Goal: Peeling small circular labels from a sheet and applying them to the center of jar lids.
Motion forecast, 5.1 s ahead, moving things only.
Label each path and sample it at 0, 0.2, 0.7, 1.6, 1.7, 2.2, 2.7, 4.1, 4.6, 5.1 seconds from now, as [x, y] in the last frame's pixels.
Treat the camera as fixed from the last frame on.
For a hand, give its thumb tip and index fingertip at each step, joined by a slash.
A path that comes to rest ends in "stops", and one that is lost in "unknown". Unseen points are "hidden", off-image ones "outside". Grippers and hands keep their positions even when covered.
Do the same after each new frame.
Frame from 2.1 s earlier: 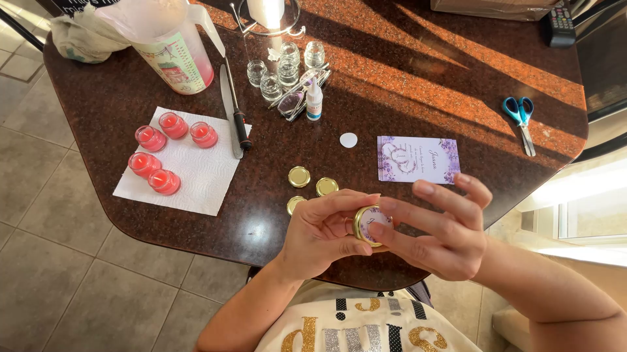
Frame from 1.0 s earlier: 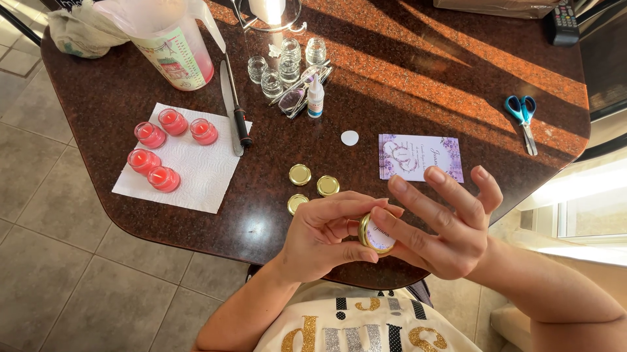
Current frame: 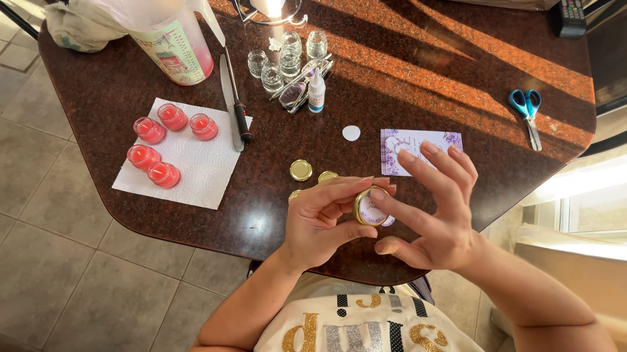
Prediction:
gold jar lid with purple label: [371, 207] [374, 213] [371, 223] [375, 219] [375, 219] [369, 215] [370, 217] [305, 200] [272, 189] [281, 190]
left hand: [374, 233]/[370, 183] [372, 241]/[374, 189] [364, 252]/[373, 197] [377, 245]/[369, 200] [378, 246]/[371, 201] [372, 243]/[362, 198] [373, 249]/[367, 195] [319, 217]/[294, 195] [278, 198]/[268, 175] [295, 167]/[295, 146]
right hand: [384, 252]/[374, 198] [380, 248]/[361, 210] [407, 271]/[380, 217] [403, 288]/[370, 233] [401, 277]/[368, 221] [428, 286]/[388, 218] [415, 270]/[376, 208] [449, 208]/[427, 169] [429, 205]/[412, 171] [498, 204]/[472, 173]

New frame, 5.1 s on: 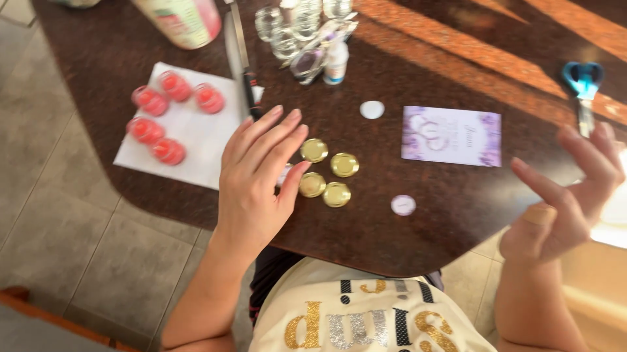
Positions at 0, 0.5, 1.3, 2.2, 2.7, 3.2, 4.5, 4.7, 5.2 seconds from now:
round purple floral label: [419, 124] [419, 124] [419, 116] [414, 201] [424, 205] [440, 234] [436, 237] stops
left hand: [305, 154]/[306, 130] [390, 127]/[412, 106] [401, 128]/[413, 110] [412, 208]/[403, 187] [411, 214]/[428, 184] [425, 246]/[438, 214] [420, 249]/[435, 217] stops
right hand: [546, 211]/[513, 166] [585, 197]/[546, 170] [541, 197]/[512, 180] [424, 198]/[429, 198] [421, 213]/[429, 210] [441, 237]/[444, 233] [440, 245]/[441, 238] stops

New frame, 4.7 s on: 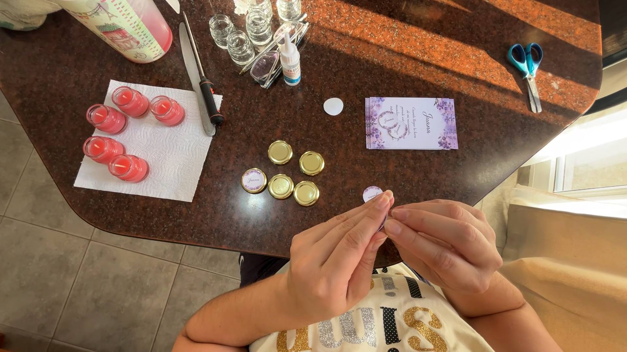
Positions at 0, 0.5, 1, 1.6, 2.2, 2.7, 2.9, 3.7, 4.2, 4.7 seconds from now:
right hand: [397, 235]/[393, 223] [395, 232]/[393, 224] [393, 235]/[391, 225] [393, 233]/[391, 225] [395, 229]/[398, 227] [406, 241]/[402, 230] [406, 243]/[400, 229] [415, 246]/[394, 226] stops

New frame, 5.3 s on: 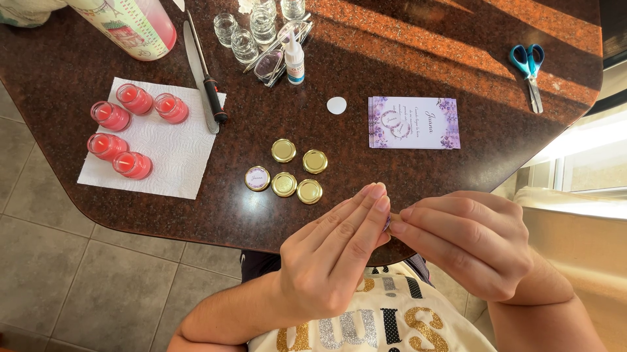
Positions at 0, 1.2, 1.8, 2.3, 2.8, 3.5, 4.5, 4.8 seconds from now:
round purple floral label: [387, 224] [386, 223] [386, 224] [386, 225] [377, 218] [375, 211] [339, 213] [343, 214]
round white label backing: hidden hidden hidden hidden hidden [374, 219] [346, 111] [346, 111]
left hand: [387, 230]/[386, 203] [386, 230]/[384, 202] [387, 231]/[384, 204] [383, 233]/[384, 203] [376, 235]/[375, 197] [362, 218]/[368, 222] [331, 225]/[318, 237] [336, 231]/[333, 237]
right hand: [423, 245]/[399, 223] [417, 243]/[396, 222] [422, 247]/[397, 223] [418, 243]/[398, 223] [408, 242]/[392, 222] [399, 245]/[386, 227] [373, 206]/[374, 215] [363, 214]/[369, 217]

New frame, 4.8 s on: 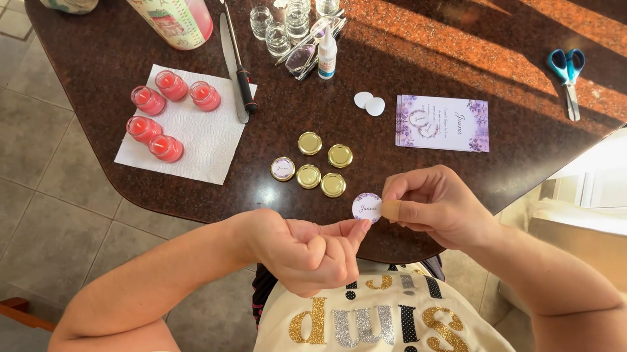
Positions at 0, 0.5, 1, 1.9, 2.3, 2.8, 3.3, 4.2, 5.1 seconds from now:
gold jar lid: [333, 185] [333, 185] [333, 185] [373, 191] [365, 195] [358, 192] [360, 191] [359, 191] [374, 190]
round purple floral label: [367, 208] [417, 179] [424, 199] [418, 222] [406, 233] [392, 246] [391, 250] [376, 252] [392, 247]
left hand: [360, 223]/[357, 230] [351, 205]/[319, 168] [346, 193]/[324, 172] [371, 197]/[372, 186] [373, 202]/[372, 185] [364, 200]/[363, 187] [367, 202]/[360, 188] [369, 201]/[367, 184] [376, 197]/[372, 193]
right hand: [387, 210]/[392, 213] [431, 185]/[432, 188] [438, 203]/[438, 207] [423, 226]/[424, 227] [413, 239]/[415, 235] [408, 247]/[403, 250] [407, 251]/[405, 254] [392, 250]/[393, 256] [408, 245]/[405, 250]

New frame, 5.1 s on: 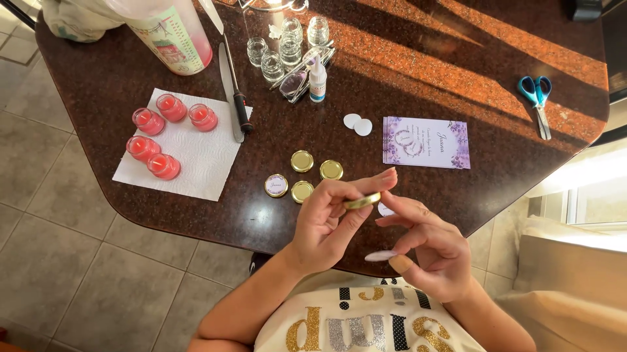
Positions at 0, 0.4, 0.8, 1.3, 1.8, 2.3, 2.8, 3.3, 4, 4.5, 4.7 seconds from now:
gold jar lid: [362, 200] [357, 177] [363, 180] [366, 184] [428, 210] [448, 237] [410, 190] [378, 182] [376, 184] [376, 189] [376, 189]
round purple floral label: [381, 255] [400, 193] [401, 191] [363, 226] [430, 289] [419, 281] [541, 223] [420, 189] [386, 191] [378, 195] [377, 195]
left hand: [365, 207]/[361, 203] [346, 176]/[361, 169] [348, 178]/[363, 170] [349, 185]/[365, 181] [406, 211]/[433, 204] [424, 243]/[455, 228] [390, 197]/[408, 179] [362, 183]/[368, 161] [368, 199]/[368, 167] [375, 208]/[370, 174] [376, 208]/[370, 175]
right hand: [396, 253]/[393, 258] [407, 198]/[411, 205] [403, 196]/[408, 204] [382, 219]/[385, 225] [463, 293]/[457, 289] [423, 285]/[467, 288] [553, 228]/[549, 222] [435, 191]/[434, 195] [396, 197]/[399, 203] [388, 197]/[395, 203] [387, 196]/[394, 203]

